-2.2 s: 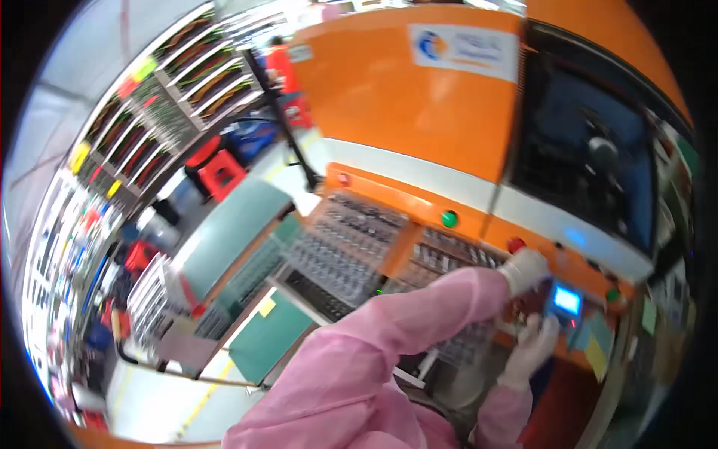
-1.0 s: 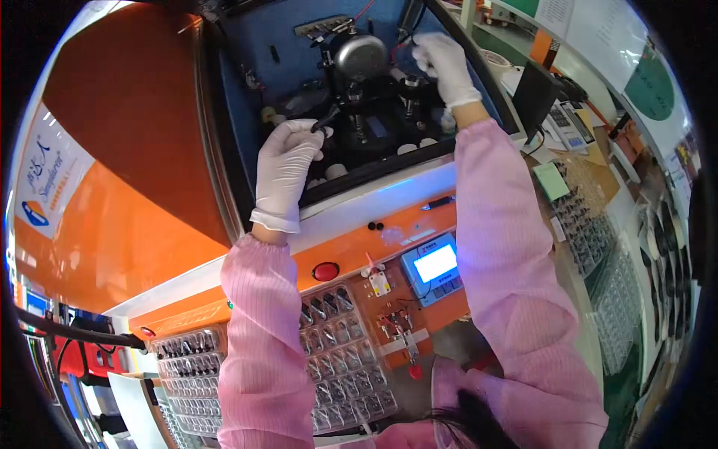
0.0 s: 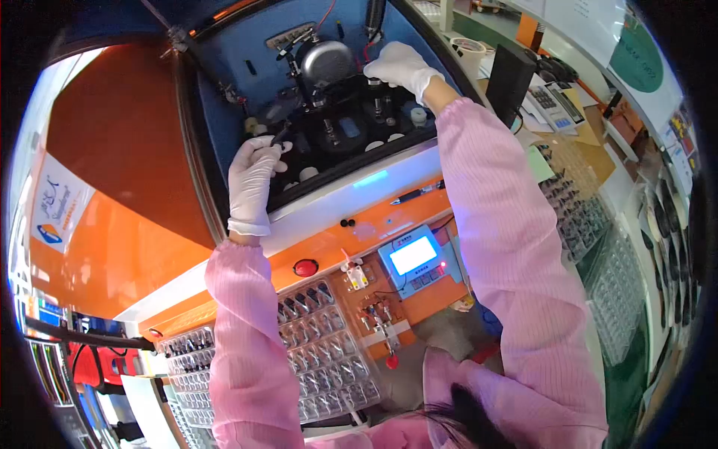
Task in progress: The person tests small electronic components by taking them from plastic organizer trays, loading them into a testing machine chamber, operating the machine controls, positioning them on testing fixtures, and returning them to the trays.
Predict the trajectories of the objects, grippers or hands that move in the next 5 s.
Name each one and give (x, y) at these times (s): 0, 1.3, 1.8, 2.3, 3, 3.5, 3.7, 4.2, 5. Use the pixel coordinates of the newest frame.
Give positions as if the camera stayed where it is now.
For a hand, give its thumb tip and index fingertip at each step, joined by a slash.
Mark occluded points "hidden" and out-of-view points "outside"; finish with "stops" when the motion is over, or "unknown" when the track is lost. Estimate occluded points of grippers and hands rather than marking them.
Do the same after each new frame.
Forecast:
black earbud: (279, 135) (312, 93) hidden hidden hidden hidden hidden hidden hidden
left hand: (276, 146)/(276, 140) (313, 95)/(309, 89) (322, 97)/(305, 94) (311, 252)/(301, 243) (393, 349)/(383, 332) (219, 397)/(214, 390) (175, 378)/(170, 375) (168, 365)/(157, 355) (172, 357)/(161, 344)
right hand: (368, 73)/(381, 80) (425, 44)/(410, 48) (422, 45)/(407, 50) (468, 126)/(461, 134) (385, 336)/(372, 320) (303, 436)/(293, 415) (323, 417)/(314, 402) (328, 408)/(323, 400) (337, 404)/(331, 397)

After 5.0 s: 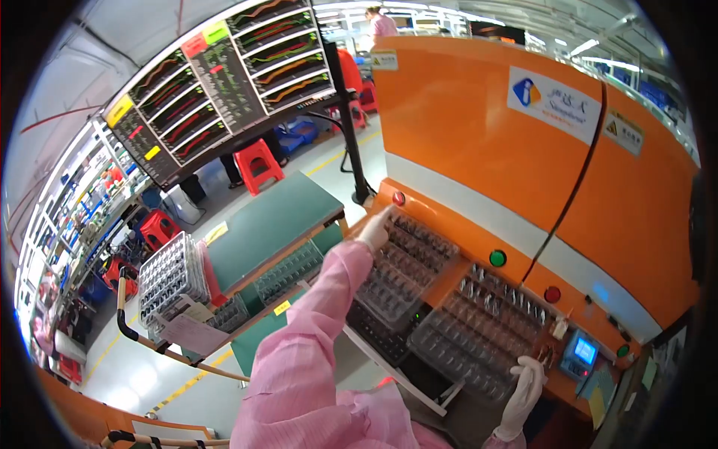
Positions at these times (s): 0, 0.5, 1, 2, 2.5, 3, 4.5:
black earbud: hidden hidden (489, 295) (507, 383) (506, 379) (506, 380) (565, 323)
left hand: (390, 223)/(393, 208) (425, 257)/(433, 252) (488, 295)/(490, 292) (499, 384)/(512, 374) unknown
right hand: (531, 366)/(521, 362) (539, 353)/(538, 349) (504, 302)/(500, 299) (507, 392)/(509, 386) (509, 389)/(512, 391) (509, 388)/(511, 390) (563, 326)/(570, 330)

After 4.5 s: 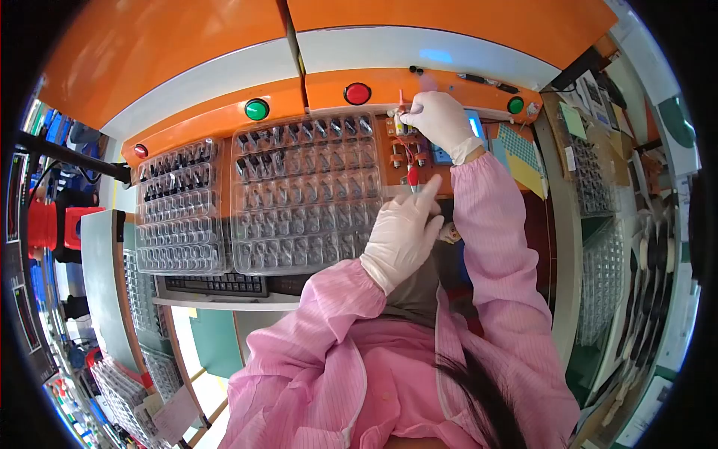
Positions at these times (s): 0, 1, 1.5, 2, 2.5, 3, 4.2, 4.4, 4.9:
red-handled toggle clamp lever: (413, 176) (414, 197) (413, 169) (421, 193) (420, 175) (421, 167) (422, 214) stops
black earbud: hidden hidden hidden hidden hidden hidden hidden (267, 157) (298, 160)
left hand: (430, 224)/(434, 185) (422, 214)/(434, 202) (410, 174)/(415, 170) (429, 211)/(432, 207) (425, 192)/(426, 191) (422, 183)/(422, 184) (365, 188)/(364, 180) (276, 159)/(268, 153) (295, 170)/(293, 164)

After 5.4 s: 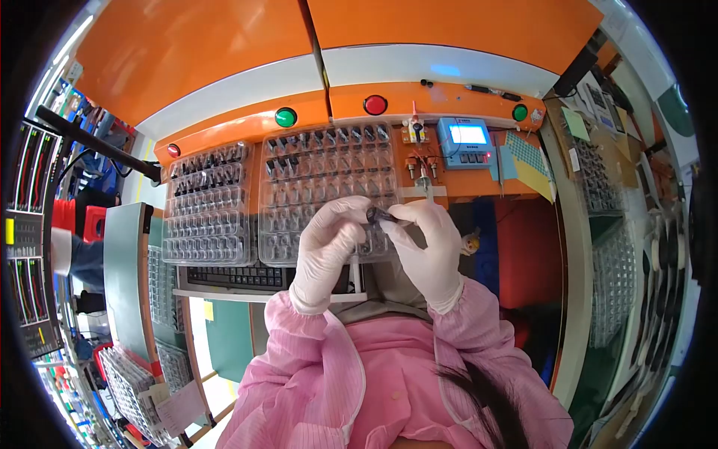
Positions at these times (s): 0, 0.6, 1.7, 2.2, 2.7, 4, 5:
black earbud: (416, 126) (416, 126) (416, 126) (416, 126) (416, 126) (423, 124) (443, 144)
black earbud: (380, 216) (372, 235) (375, 232) (379, 232) (379, 234) (414, 124) (419, 127)
left hand: (366, 226)/(363, 209) (373, 243)/(368, 221) (371, 239)/(368, 217) (374, 240)/(376, 220) (377, 238)/(378, 222) (408, 129)/(413, 117) (418, 132)/(418, 124)
right hand: (386, 227)/(393, 213) (386, 248)/(387, 233) (396, 241)/(405, 234) (391, 242)/(398, 237) (387, 250)/(385, 243) (423, 128)/(428, 119) (446, 149)/(440, 141)

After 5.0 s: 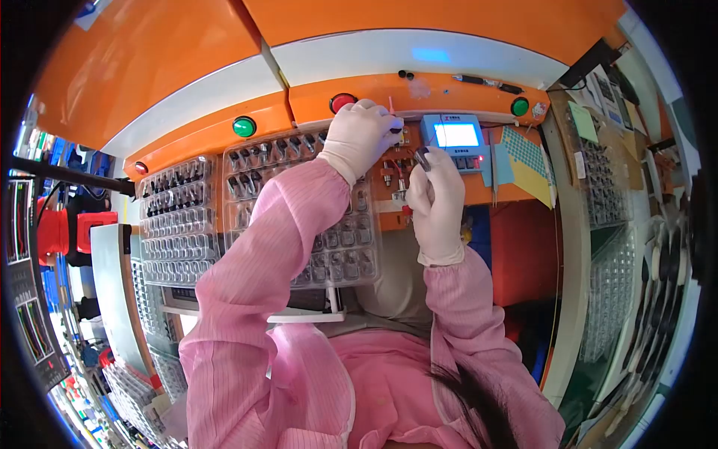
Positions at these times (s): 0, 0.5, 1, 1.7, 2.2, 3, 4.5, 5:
black earbud: (422, 161) (399, 147) (408, 160) (422, 180) (420, 164) hidden (171, 28) hidden
black earbud: (396, 130) (395, 131) hidden hidden (395, 129) hidden (136, 73) (139, 73)
left hand: (395, 136)/(395, 126) (392, 136)/(393, 128) (393, 133)/(392, 130) (390, 134)/(390, 130) (397, 132)/(395, 126) (386, 131)/(383, 132) (138, 76)/(137, 75) (140, 77)/(137, 76)
right hand: (425, 167)/(418, 157) (415, 149)/(407, 143) (407, 160)/(408, 150) (428, 176)/(422, 168) (425, 163)/(420, 155) (413, 186)/(416, 174) (166, 39)/(175, 26) (162, 11)/(171, 7)

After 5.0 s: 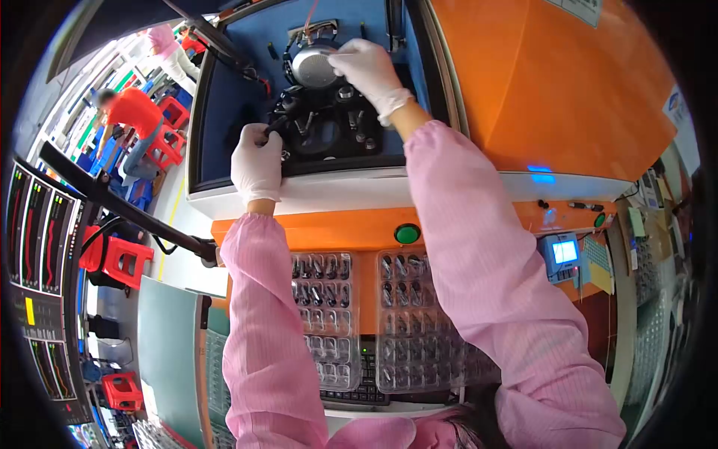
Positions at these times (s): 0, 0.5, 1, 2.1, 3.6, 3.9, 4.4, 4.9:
left hand: (274, 132)/(265, 128) (273, 133)/(262, 129) (267, 134)/(258, 131) (270, 86)/(271, 81) (240, 146)/(245, 141) (234, 238)/(228, 221) (393, 284)/(384, 265) (417, 371)/(414, 357)
right hand: (327, 59)/(333, 60) (341, 80)/(354, 87) (340, 89)/(344, 85) (378, 46)/(374, 56) (388, 101)/(387, 113) (406, 239)/(417, 222) (421, 266)/(420, 247) (491, 430)/(488, 406)

